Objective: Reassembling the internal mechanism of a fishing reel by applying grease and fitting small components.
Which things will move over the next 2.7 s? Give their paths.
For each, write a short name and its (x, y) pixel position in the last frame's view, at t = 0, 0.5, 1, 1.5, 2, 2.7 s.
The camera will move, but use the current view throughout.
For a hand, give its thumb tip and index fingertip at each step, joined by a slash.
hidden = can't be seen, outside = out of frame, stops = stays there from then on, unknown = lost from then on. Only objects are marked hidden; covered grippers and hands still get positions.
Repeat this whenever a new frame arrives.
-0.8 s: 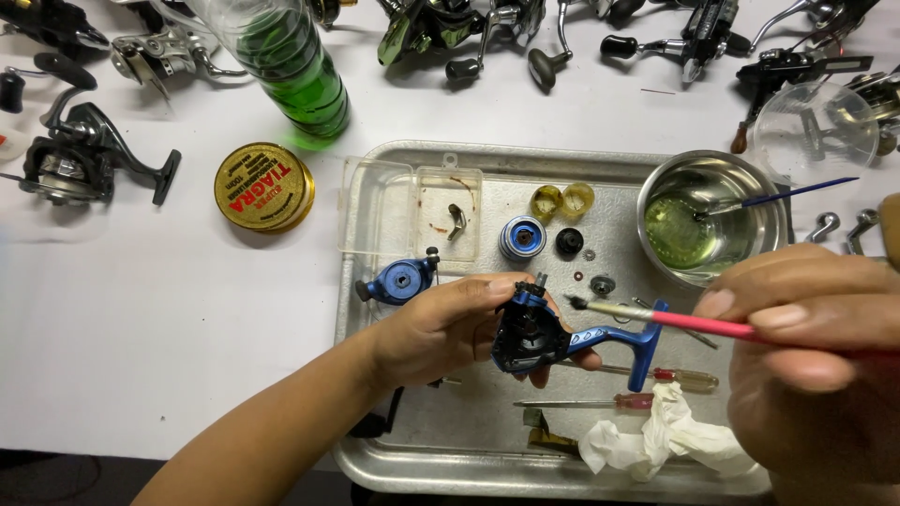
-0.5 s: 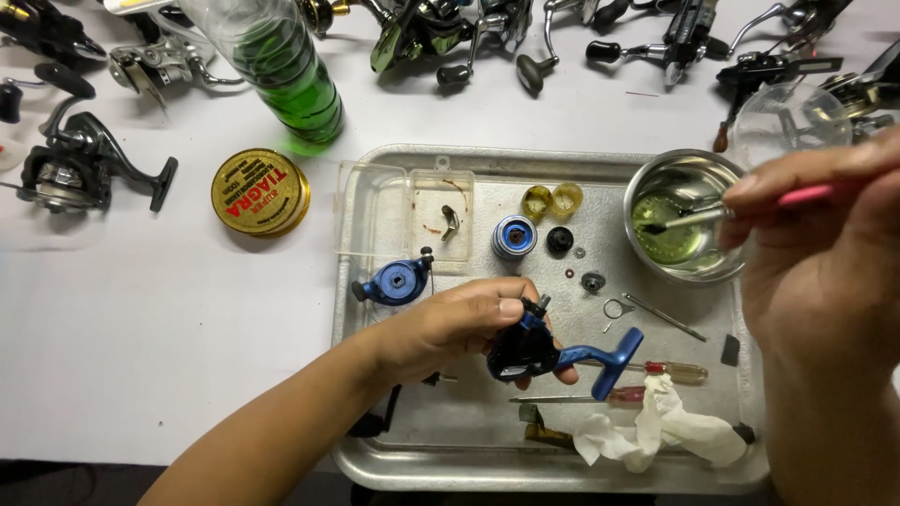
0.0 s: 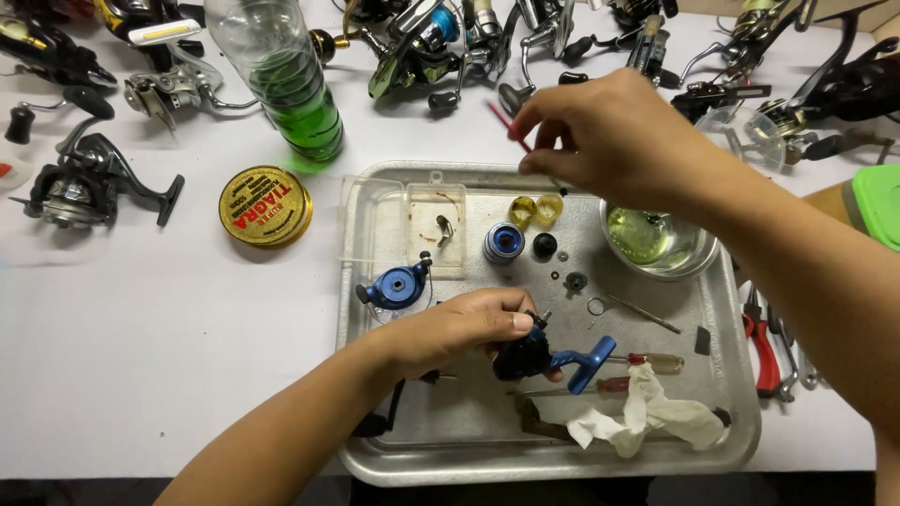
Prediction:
blue and black fishing reel body: (532, 354) (532, 352) (531, 337) (524, 328) (518, 316) (496, 280)
red-handled grease brush: (522, 142) (487, 191) stops
left hand: (531, 323)/(523, 339) (528, 316)/(524, 337) (525, 296)/(524, 312) (524, 298)/(530, 320) (508, 281)/(523, 305) (463, 262)/(495, 265)
right hand: (528, 172)/(516, 138) (504, 202)/(497, 190) (494, 228)/(502, 216) unknown

